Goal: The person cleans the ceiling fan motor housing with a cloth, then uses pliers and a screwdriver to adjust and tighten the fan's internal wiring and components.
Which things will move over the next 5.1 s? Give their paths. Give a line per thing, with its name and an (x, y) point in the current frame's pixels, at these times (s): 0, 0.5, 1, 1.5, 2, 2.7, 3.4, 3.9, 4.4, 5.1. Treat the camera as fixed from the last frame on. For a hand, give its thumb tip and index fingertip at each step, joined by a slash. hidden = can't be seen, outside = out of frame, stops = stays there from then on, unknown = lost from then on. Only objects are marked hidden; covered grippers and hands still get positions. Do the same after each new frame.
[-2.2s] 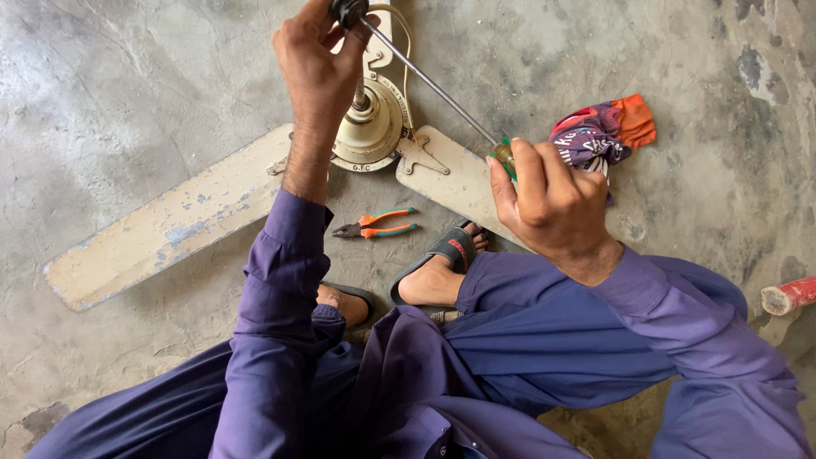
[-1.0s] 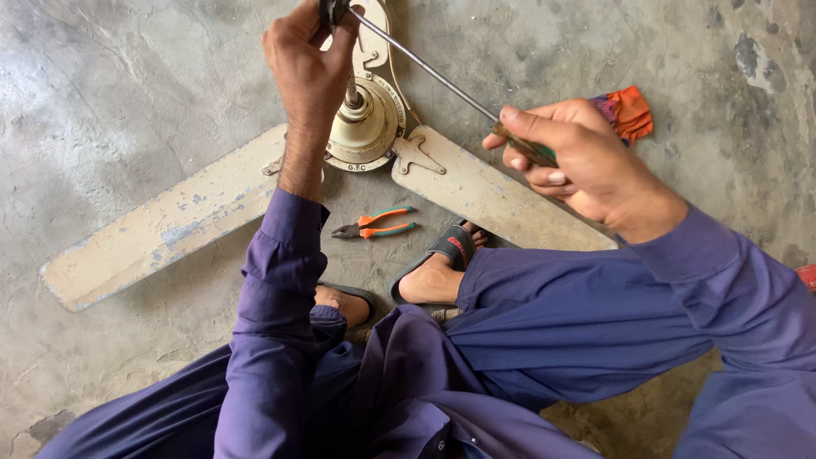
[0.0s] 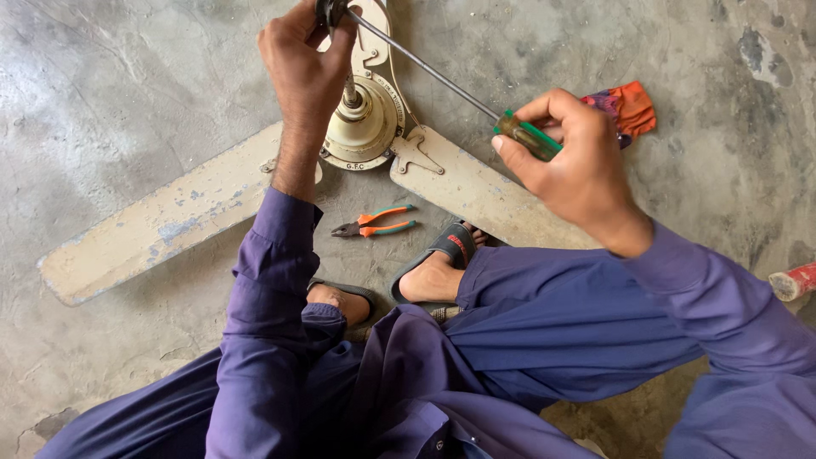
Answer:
green-handled screwdriver: (459, 91) (412, 82) outside outside outside outside (433, 70) (391, 187) (377, 187) (362, 193)
cream ceiling fan: (357, 120) (353, 121) (344, 109) (350, 104) (355, 105) (354, 109) (355, 116) (354, 118) (356, 119) (351, 114)
left hand: (351, 8)/(349, 16) (351, 8)/(351, 29) (352, 14)/(349, 24) (356, 23)/(352, 19) (353, 21)/(353, 20) (352, 9)/(350, 19) (363, 28)/(348, 1) (358, 57)/outside (346, 43)/outside (349, 44)/outside
right hand: (498, 140)/(518, 123) (503, 149)/(516, 127) (499, 149)/(510, 128) (500, 150)/(516, 126) (499, 153)/(513, 140) (492, 140)/(514, 120) (517, 135)/(514, 133) (427, 202)/(436, 200) (414, 202)/(410, 193) (423, 211)/(413, 198)

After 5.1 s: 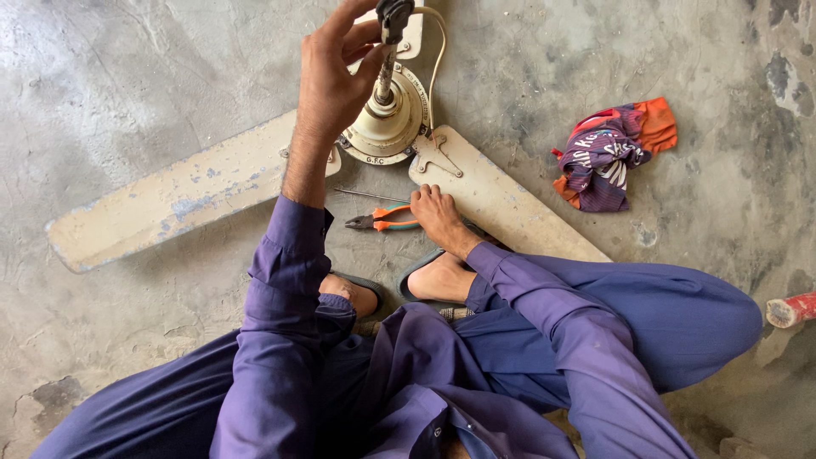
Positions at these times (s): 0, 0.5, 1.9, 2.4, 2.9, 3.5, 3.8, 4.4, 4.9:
orange and teal pliers: (385, 219) (382, 221) (462, 165) (463, 83) (460, 79) (460, 79) (454, 92) (456, 79) (452, 75)
left hand: (385, 45)/outside (384, 46)/outside (399, 51)/(391, 7) stops
right hand: (432, 213)/(423, 199) (432, 205)/(426, 198) (483, 203)/(463, 172) (509, 118)/(481, 81) (518, 93)/(486, 68) (513, 95)/(491, 65) (473, 129)/(476, 109) (498, 101)/(496, 78) (496, 112)/(495, 77)

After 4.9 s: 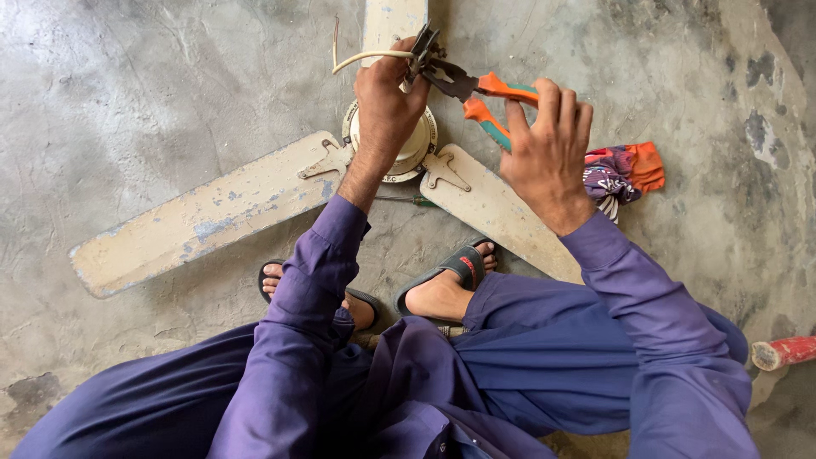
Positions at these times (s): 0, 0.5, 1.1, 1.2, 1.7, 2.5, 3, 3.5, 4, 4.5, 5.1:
orange and teal pliers: (488, 99) (481, 114) (480, 114) (479, 114) (474, 119) (477, 155) (403, 237) stops
left hand: (423, 68)/(424, 39) (423, 74)/(424, 41) (421, 75)/(425, 40) (419, 74)/(424, 40) (424, 71)/(426, 39) (426, 81)/(415, 57) (397, 158)/(386, 134) (382, 200)/(377, 125) (388, 204)/(396, 139) (389, 196)/(396, 135) (389, 194)/(395, 132)
right hand: (512, 137)/(514, 106) (484, 148)/(488, 143) (483, 151)/(493, 123) (481, 152)/(493, 124) (478, 151)/(489, 149) (484, 185)/(484, 161) (415, 244)/(418, 225) (421, 186)/(459, 107) (410, 194)/(444, 109) unknown

